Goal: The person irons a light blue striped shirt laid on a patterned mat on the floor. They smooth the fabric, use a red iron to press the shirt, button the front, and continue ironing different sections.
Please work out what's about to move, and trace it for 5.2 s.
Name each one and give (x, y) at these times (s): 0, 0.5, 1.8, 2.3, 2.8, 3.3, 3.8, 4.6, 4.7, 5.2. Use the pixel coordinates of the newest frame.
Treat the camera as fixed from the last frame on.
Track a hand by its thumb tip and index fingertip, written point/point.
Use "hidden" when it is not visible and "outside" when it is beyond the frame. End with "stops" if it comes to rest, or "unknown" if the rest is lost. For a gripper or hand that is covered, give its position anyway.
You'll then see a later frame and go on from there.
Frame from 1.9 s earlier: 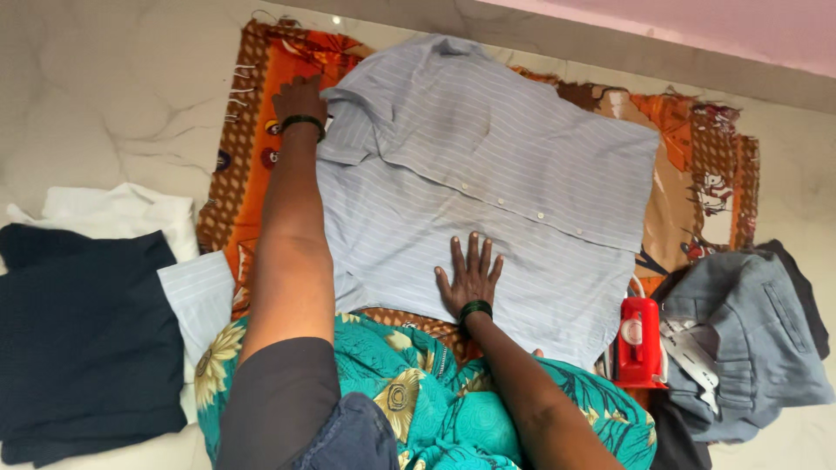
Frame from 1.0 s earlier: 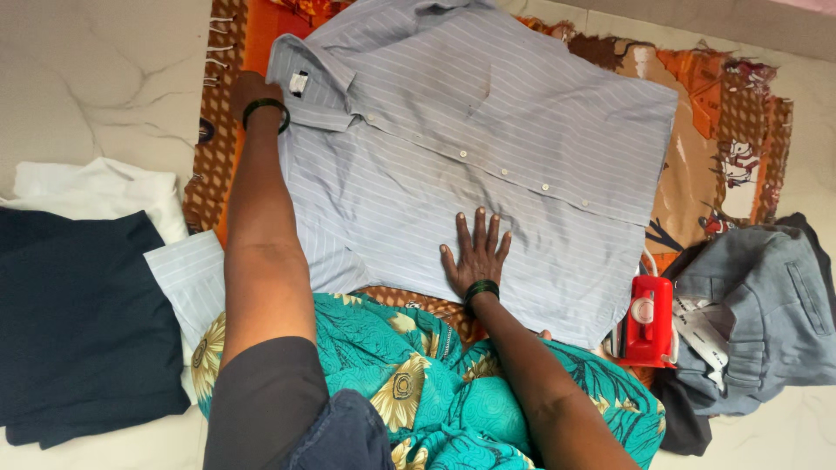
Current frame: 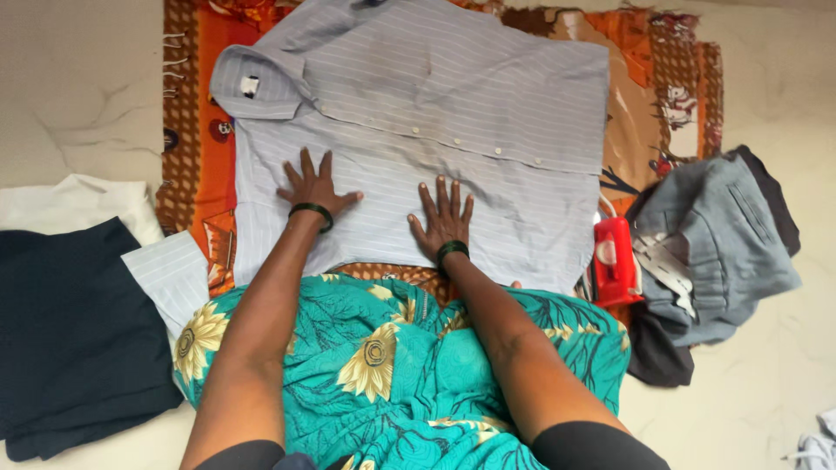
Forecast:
light blue striped shirt: (418, 137) (441, 134) (448, 126) stops
red iron with white cord: (614, 261) (614, 261) (674, 243) (675, 192) (388, 229) (364, 223) (336, 188) (304, 161) (303, 173) (312, 155)
left hand: (353, 200)/(322, 151) (353, 251)/(321, 177) (400, 260)/(387, 226) (369, 228)/(351, 197) (288, 198)/(263, 193) (284, 201)/(253, 198) (286, 198)/(271, 215) (270, 214)/(270, 219) stops
right hand: (411, 218)/(424, 184) (515, 207)/(555, 195) (682, 229)/(705, 247) (692, 182)/(715, 178) (395, 212)/(399, 184) (378, 222)/(376, 187) (363, 194)/(343, 167) (334, 166)/(310, 133) (334, 176)/(308, 145) (342, 158)/(322, 124)

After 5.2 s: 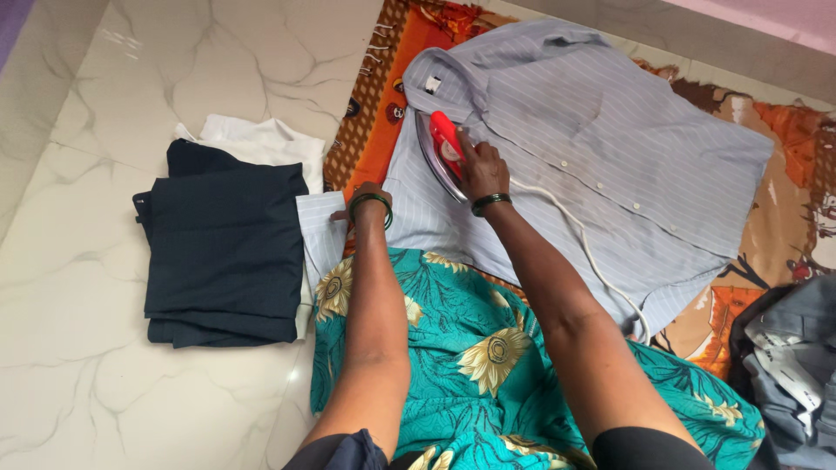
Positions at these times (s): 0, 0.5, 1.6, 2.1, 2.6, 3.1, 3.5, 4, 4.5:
red iron with white cord: (444, 154) (469, 166) (490, 159) (512, 185) (559, 216) (564, 229) (604, 248) (635, 262) (674, 291)
left hand: (380, 198)/(376, 201) (378, 192)/(369, 195) (374, 192)/(368, 200) (373, 188)/(367, 196) (439, 214)/(430, 188) (443, 220)/(432, 184) (446, 219)/(436, 184) (443, 215)/(433, 179) (439, 214)/(430, 179)
right hand: (464, 165)/(461, 130) (481, 182)/(487, 146) (502, 177)/(510, 141) (522, 200)/(536, 169) (567, 230)/(572, 198) (571, 247)/(580, 212) (604, 260)/(622, 230) (645, 270)/(649, 247) (688, 291)/(695, 276)

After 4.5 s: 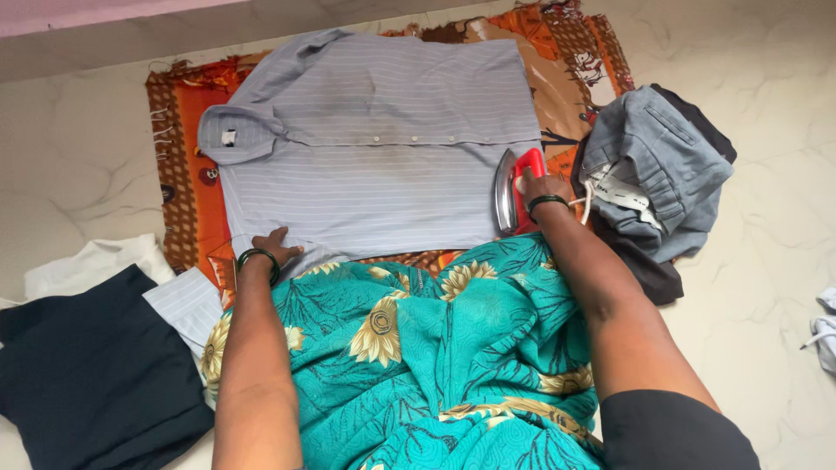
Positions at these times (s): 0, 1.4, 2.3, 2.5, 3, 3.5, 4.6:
red iron with white cord: (519, 191) (549, 190) (440, 201) (437, 202) (457, 193) (484, 184) (508, 183)
left hand: (304, 249)/(284, 227) (304, 252)/(283, 230) (295, 249)/(277, 232) (301, 246)/(283, 228) (370, 268)/(359, 244) stops
right hand: (524, 184)/(524, 170) (553, 184)/(565, 158) (456, 202)/(431, 172) (449, 205)/(429, 173) (471, 193)/(450, 167) (491, 184)/(481, 153) (514, 183)/(514, 164)

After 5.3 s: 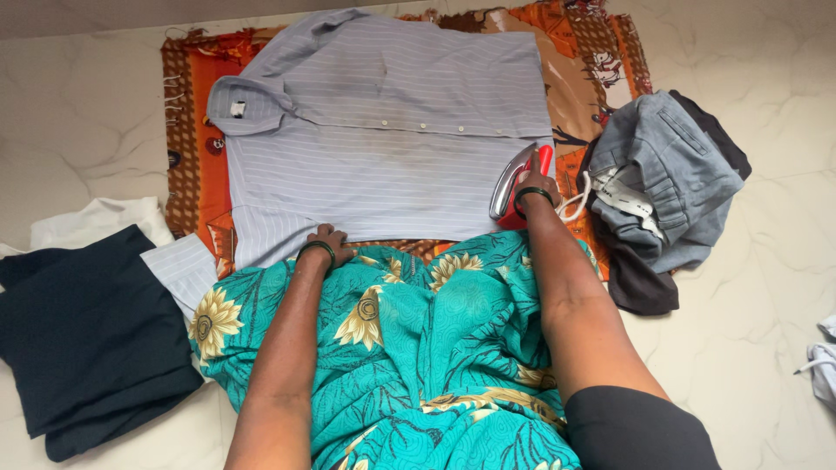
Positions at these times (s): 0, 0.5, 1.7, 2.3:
red iron with white cord: (521, 184) (521, 183) (432, 199) (478, 185)
right hand: (520, 185)/(539, 148) (519, 178)/(536, 145) (444, 195)/(419, 176) (495, 183)/(478, 151)

